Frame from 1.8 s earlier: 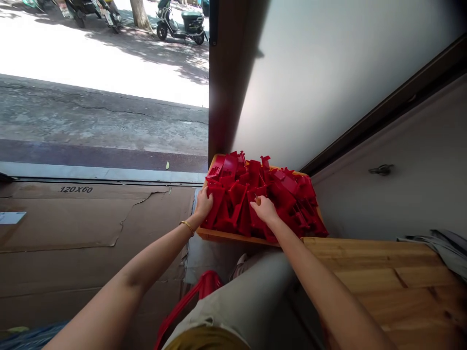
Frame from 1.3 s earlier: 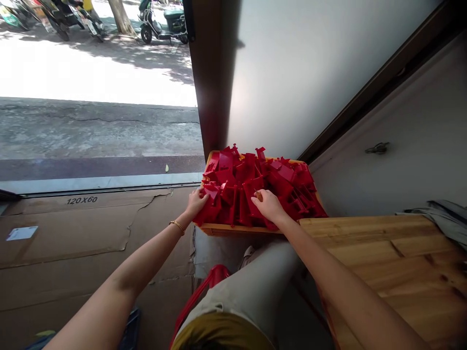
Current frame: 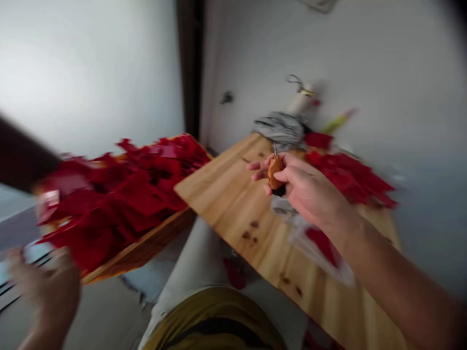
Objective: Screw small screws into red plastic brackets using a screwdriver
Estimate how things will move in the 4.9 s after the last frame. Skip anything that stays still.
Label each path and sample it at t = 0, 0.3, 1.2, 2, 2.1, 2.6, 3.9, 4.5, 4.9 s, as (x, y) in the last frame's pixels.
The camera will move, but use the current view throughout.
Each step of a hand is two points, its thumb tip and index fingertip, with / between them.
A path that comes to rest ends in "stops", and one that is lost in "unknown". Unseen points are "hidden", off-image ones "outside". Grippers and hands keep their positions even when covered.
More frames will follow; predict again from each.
screwdriver with amber and black handle: (277, 172) (407, 260) (363, 275) (346, 260) (345, 259) (338, 252) (323, 242) (342, 248) (372, 253)
red plastic bracket: hidden (334, 191) (334, 191) (334, 191) (334, 191) (334, 191) (334, 191) (334, 191) (345, 196)
right hand: (275, 176)/(267, 172) (408, 252)/(394, 244) (364, 274)/(347, 265) (343, 261)/(332, 248) (342, 259)/(331, 246) (336, 252)/(326, 243) (321, 243)/(315, 236) (341, 249)/(334, 238) (376, 253)/(355, 245)

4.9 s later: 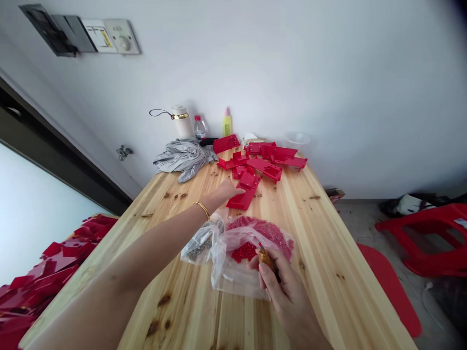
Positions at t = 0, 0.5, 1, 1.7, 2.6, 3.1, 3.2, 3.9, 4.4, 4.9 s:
screwdriver with amber and black handle: (266, 259) (265, 225) (250, 233) (202, 264) (270, 296) (264, 289) (260, 291) (241, 285) (226, 269) (229, 274)
red plastic bracket: (243, 196) (243, 207) (237, 223) (207, 191) (156, 200) stops
right hand: (264, 261)/(254, 257) (261, 229)/(253, 223) (255, 240)/(248, 228) (199, 255)/(199, 264) (266, 299)/(261, 300) (260, 292)/(253, 281) (256, 293)/(249, 280) (234, 288)/(229, 285) (222, 274)/(220, 271) (228, 278)/(222, 271)

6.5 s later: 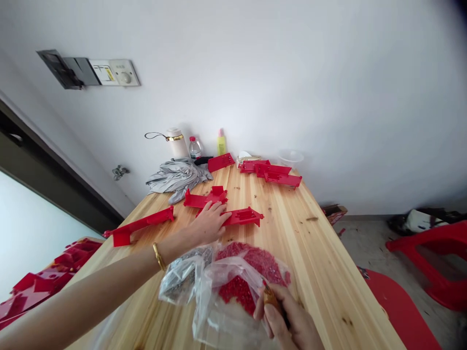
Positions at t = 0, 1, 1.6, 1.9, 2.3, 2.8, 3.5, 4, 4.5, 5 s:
screwdriver with amber and black handle: (271, 297) (231, 269) (225, 267) (219, 264) (220, 271) (217, 269) (177, 345) outside outside (232, 346)
red plastic bracket: (242, 217) (216, 244) (208, 250) (207, 249) (207, 255) (206, 257) (156, 228) (135, 240) stops
red plastic bracket: (216, 199) (211, 212) stops
left hand: (226, 226)/(233, 215) (204, 257)/(209, 261) (201, 265)/(208, 263) (197, 269)/(203, 268) (198, 276)/(207, 269) (198, 278)/(205, 273) (135, 246)/(148, 235) (170, 272)/(179, 261) (226, 298)/(230, 304) (207, 312)/(214, 316)
right hand: (267, 302)/(254, 296) (229, 272)/(224, 261) (224, 271)/(219, 269) (228, 275)/(225, 264) (226, 279)/(221, 277) (229, 282)/(222, 273) (168, 338)/outside outside outside outside/(218, 330)

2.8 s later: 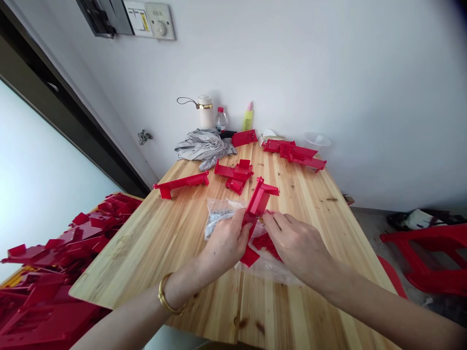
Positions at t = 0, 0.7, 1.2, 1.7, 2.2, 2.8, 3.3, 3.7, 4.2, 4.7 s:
screwdriver with amber and black handle: (263, 220) (240, 261) (285, 284) (293, 276) (276, 270) (269, 270) (273, 265) (265, 264) (254, 255) (252, 251)
red plastic bracket: (255, 209) (206, 183) (181, 193) stops
left hand: (248, 224)/(252, 222) (190, 195)/(197, 189) (222, 217)/(228, 210) (259, 246)/(260, 251) (259, 246)/(261, 250) (254, 250)/(257, 256) (228, 247)/(233, 245) (222, 237)/(229, 240) (231, 232)/(232, 234) (241, 235)/(239, 241)
right hand: (275, 229)/(265, 223) (236, 255)/(234, 268) (280, 286)/(275, 296) (290, 277)/(283, 287) (273, 272)/(262, 261) (267, 274)/(257, 266) (268, 266)/(262, 271) (261, 266)/(255, 268) (249, 255)/(249, 264) (249, 253)/(247, 257)

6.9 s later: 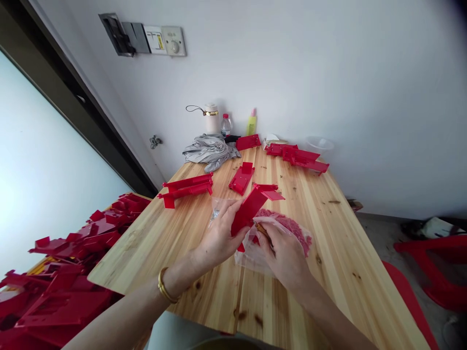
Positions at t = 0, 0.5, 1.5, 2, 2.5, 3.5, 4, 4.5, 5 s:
screwdriver with amber and black handle: (261, 229) hidden hidden (262, 252) (267, 256) (274, 263) (263, 250) (265, 253) (270, 259)
red plastic bracket: (250, 211) (248, 216) (242, 224) (249, 236) (249, 240) (245, 238) (250, 246) (250, 245) (246, 239)
left hand: (246, 226)/(246, 198) (246, 233)/(249, 208) (241, 243)/(242, 218) (250, 253)/(249, 227) (252, 251)/(243, 224) (249, 246)/(250, 247) (252, 252)/(254, 254) (251, 253)/(254, 250) (246, 251)/(239, 221)
right hand: (261, 232)/(254, 226) (262, 236)/(256, 229) (258, 248)/(254, 242) (265, 255)/(259, 245) (269, 257)/(259, 248) (269, 263)/(263, 251) (265, 249)/(262, 251) (264, 255)/(261, 254) (268, 261)/(261, 252)

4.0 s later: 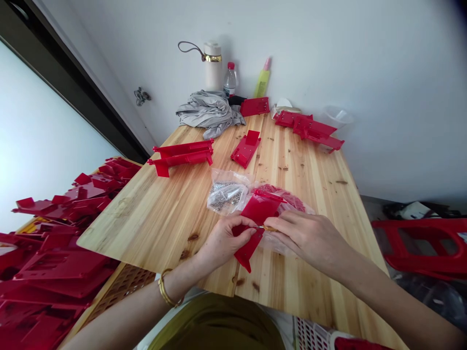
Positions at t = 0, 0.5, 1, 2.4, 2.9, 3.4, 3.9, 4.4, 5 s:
screwdriver with amber and black handle: (269, 228) (270, 231) (275, 237) (252, 229) (251, 253) (290, 248) (288, 251) (276, 249) (266, 243)
red plastic bracket: (254, 223) (255, 223) (251, 217) (254, 210) (174, 172) (179, 160) stops
left hand: (255, 229)/(257, 230) (255, 230)/(258, 227) (250, 228)/(244, 197) (241, 229)/(252, 205) (170, 176)/(176, 164) (251, 212)/(258, 212) (268, 219)/(269, 222) (267, 234)/(262, 232) (224, 203)/(229, 204)
right hand: (273, 228)/(267, 229) (270, 234)/(265, 231) (273, 239)/(266, 230) (255, 224)/(253, 231) (247, 255)/(242, 259) (288, 249)/(280, 246) (288, 252)/(280, 250) (271, 250)/(265, 244) (262, 245)/(257, 239)

